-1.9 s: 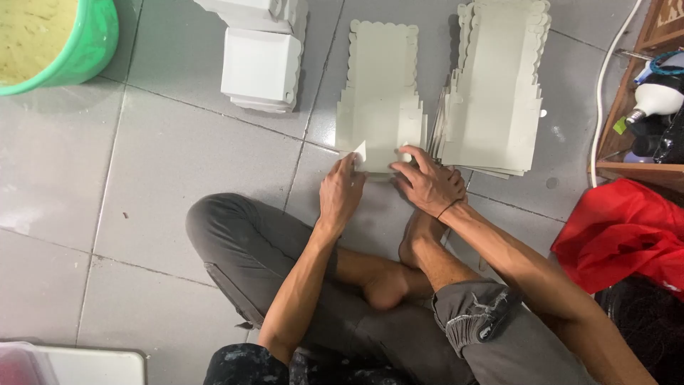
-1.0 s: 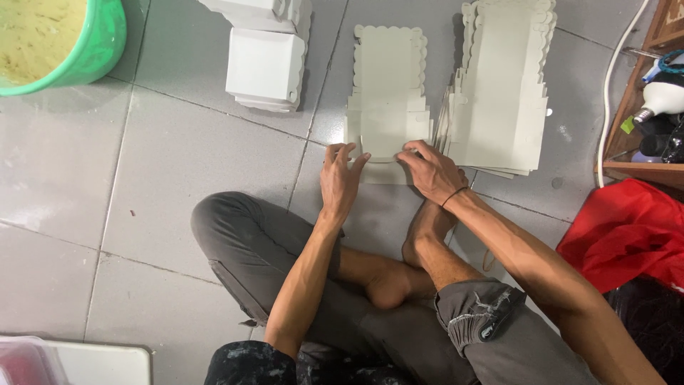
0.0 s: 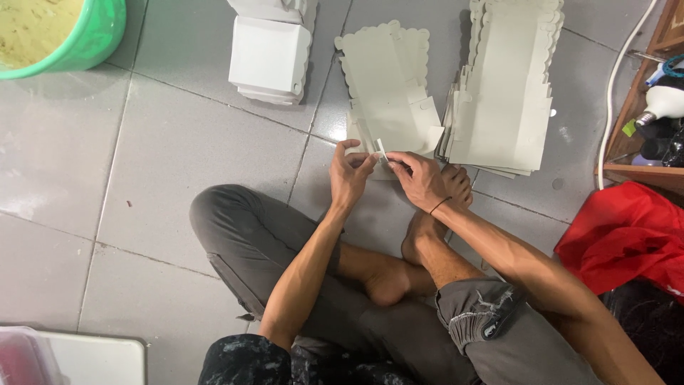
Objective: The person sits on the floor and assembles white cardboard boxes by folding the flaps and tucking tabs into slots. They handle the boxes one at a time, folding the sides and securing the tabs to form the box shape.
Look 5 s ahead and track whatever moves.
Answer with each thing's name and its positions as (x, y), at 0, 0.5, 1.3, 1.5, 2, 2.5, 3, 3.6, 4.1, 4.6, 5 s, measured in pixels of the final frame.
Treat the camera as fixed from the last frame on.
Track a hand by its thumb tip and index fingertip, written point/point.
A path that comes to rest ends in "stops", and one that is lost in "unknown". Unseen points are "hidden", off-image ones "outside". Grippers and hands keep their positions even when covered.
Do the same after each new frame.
white scalloped cardboard box: (387, 95) (383, 97) (380, 106) (380, 106) (384, 109) (376, 111) stops
left hand: (377, 157)/(358, 143) (383, 160)/(366, 147) (383, 166)/(376, 164) (379, 166)/(370, 176) (350, 159)/(345, 168) (390, 172)/(388, 176) (382, 163)/(383, 164) (384, 159)/(386, 160) (386, 161)/(389, 162) stops
right hand: (390, 162)/(386, 155) (388, 166)/(383, 158) (386, 167)/(383, 164) (385, 167)/(384, 163) (411, 153)/(420, 144) (414, 161)/(416, 152) (408, 160)/(407, 158) (396, 163)/(406, 154) stops

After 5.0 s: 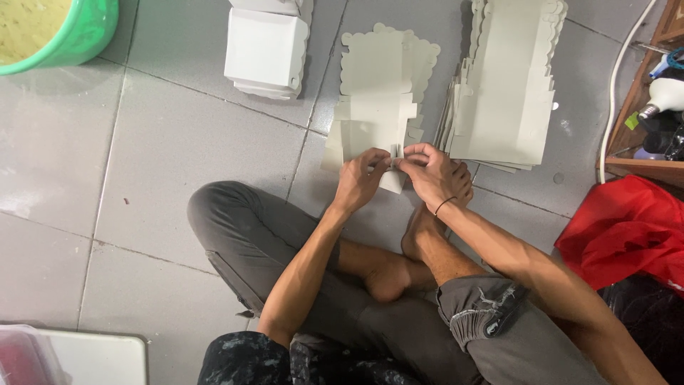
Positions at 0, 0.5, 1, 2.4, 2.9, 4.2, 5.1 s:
white scalloped cardboard box: (375, 105) (374, 106) (373, 109) (390, 123) (383, 128) (396, 149) (401, 145)
left hand: (387, 159)/(390, 157) (388, 166)/(395, 158) (389, 167)/(393, 156) (357, 149)/(364, 130) (353, 158)/(358, 122) (371, 154)/(372, 151) (378, 173)/(383, 157)
right hand: (396, 161)/(404, 153) (392, 170)/(400, 160) (396, 167)/(405, 169) (418, 153)/(428, 118) (415, 159)/(404, 128) (421, 146)/(427, 139) (388, 157)/(385, 162)

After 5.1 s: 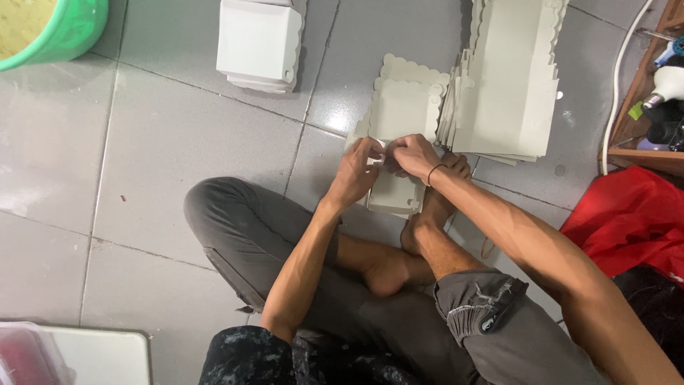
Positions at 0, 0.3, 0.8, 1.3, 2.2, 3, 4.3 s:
white scalloped cardboard box: (400, 139) (400, 127) (380, 101) (389, 111) (390, 113) (382, 113) (374, 121)
left hand: (376, 168)/(381, 152) (369, 171)/(361, 166) (362, 135)/(358, 132) (366, 135)/(364, 137) (368, 136)/(368, 140) (369, 137)/(359, 140) (346, 137)/(348, 140)
right hand: (387, 152)/(383, 156) (388, 145)/(387, 150) (365, 131)/(371, 134) (378, 141)/(374, 132) (376, 144)/(374, 134) (372, 133)/(367, 131) (397, 132)/(428, 105)

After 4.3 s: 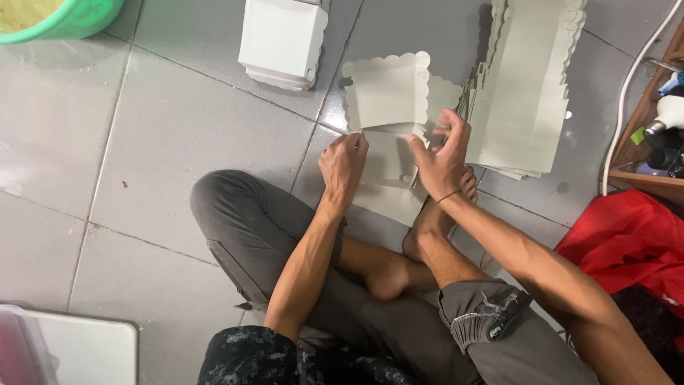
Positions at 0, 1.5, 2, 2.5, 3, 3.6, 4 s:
white scalloped cardboard box: (388, 126) (380, 145) (379, 148) (376, 145) (370, 149) (370, 145) (373, 140)
left hand: (358, 139)/(360, 143) (374, 134)/(363, 121) (367, 131)/(362, 127) (398, 146)/(387, 152) (379, 152)/(380, 157) (390, 158)/(392, 147) (391, 160)/(394, 150)
right hand: (412, 138)/(445, 114) (412, 153)/(413, 146) (402, 163)/(404, 148) (408, 162)/(400, 153) (404, 161)/(400, 153) (403, 155)/(408, 146) (402, 155)/(408, 147)

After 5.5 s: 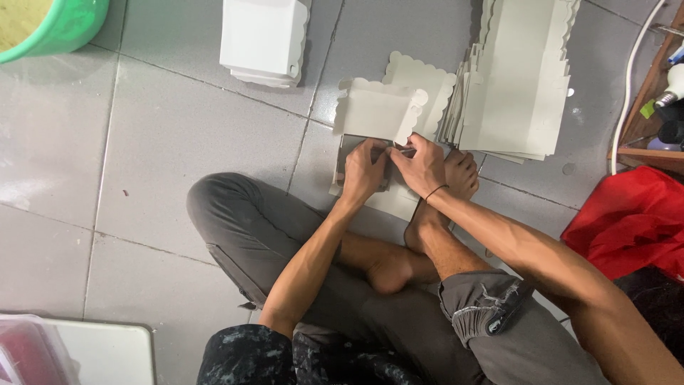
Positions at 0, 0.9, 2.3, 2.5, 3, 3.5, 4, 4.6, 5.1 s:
white scalloped cardboard box: (372, 132) (382, 152) (382, 149) (383, 147) (381, 150) (378, 138) (379, 134) stops
left hand: (384, 152)/(384, 145) (348, 147)/(365, 138) (399, 170)/(408, 169) (400, 169)/(408, 169) (431, 204)/(427, 189) (403, 167)/(403, 153) (401, 163)/(403, 152) (390, 157)/(390, 148) (401, 162)/(394, 151)
right hand: (390, 150)/(401, 154) (405, 137)/(407, 122) (422, 173)/(428, 147) (419, 170)/(423, 148) (431, 164)/(425, 148) (422, 161)/(420, 149) (417, 152)/(416, 147) (412, 151)/(409, 148) (410, 151)/(412, 148)

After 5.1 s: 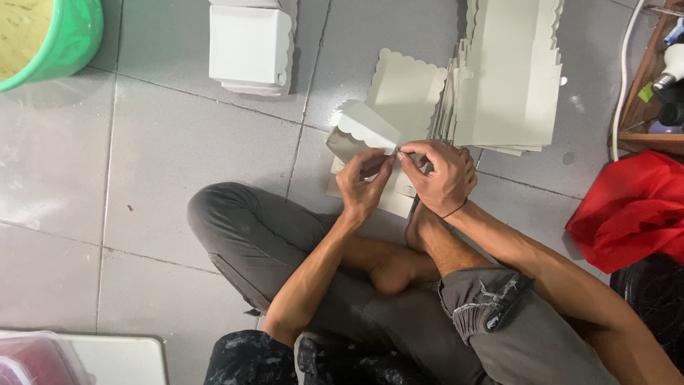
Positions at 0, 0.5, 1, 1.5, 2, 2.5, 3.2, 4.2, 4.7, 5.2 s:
left hand: (391, 161)/(384, 150) (390, 160)/(383, 150) (392, 160)/(385, 151) (395, 161)/(384, 151) (388, 155)/(382, 154) (388, 158)/(386, 155) (390, 159)/(386, 156) (385, 153)/(386, 148) (385, 152)/(386, 148) (378, 148)/(384, 141)
right hand: (399, 149)/(400, 147) (395, 150)/(399, 145) (396, 151)/(398, 146) (398, 149)/(400, 141) (394, 148)/(399, 142) (392, 148)/(401, 140) (392, 148)/(400, 140) (396, 149)/(396, 146) (391, 150)/(389, 136) (388, 155)/(386, 145)

